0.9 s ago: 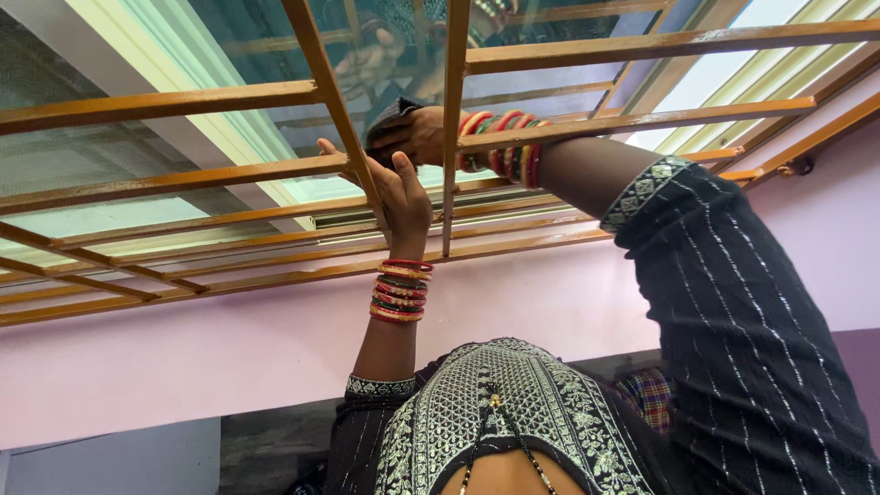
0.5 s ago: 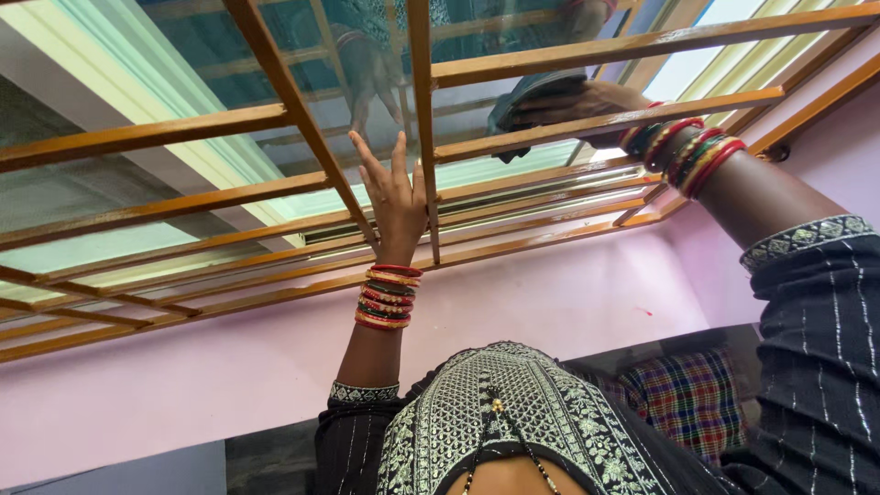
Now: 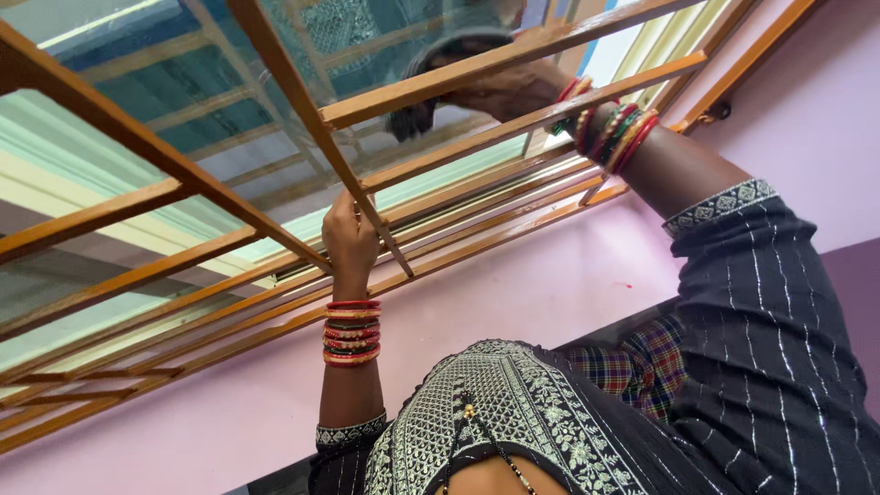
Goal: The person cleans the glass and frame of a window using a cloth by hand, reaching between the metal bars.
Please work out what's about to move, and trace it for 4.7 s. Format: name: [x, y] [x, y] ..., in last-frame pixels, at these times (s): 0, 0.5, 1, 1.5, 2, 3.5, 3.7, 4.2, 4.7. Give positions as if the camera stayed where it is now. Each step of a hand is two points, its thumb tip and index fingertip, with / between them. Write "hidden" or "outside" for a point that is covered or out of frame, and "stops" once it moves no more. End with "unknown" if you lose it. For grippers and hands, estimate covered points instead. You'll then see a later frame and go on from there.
dark cleaning cloth: [437, 77] [505, 21] outside outside [515, 140] [537, 193] [409, 244] [563, 189] [446, 248]
left hand: [368, 194]/[370, 196] [360, 199]/[365, 201] [361, 202]/[366, 201] [354, 211]/[360, 208] [350, 208]/[356, 198] [352, 216]/[361, 219] [351, 205]/[359, 209] [346, 211]/[354, 217] [347, 207]/[354, 215]

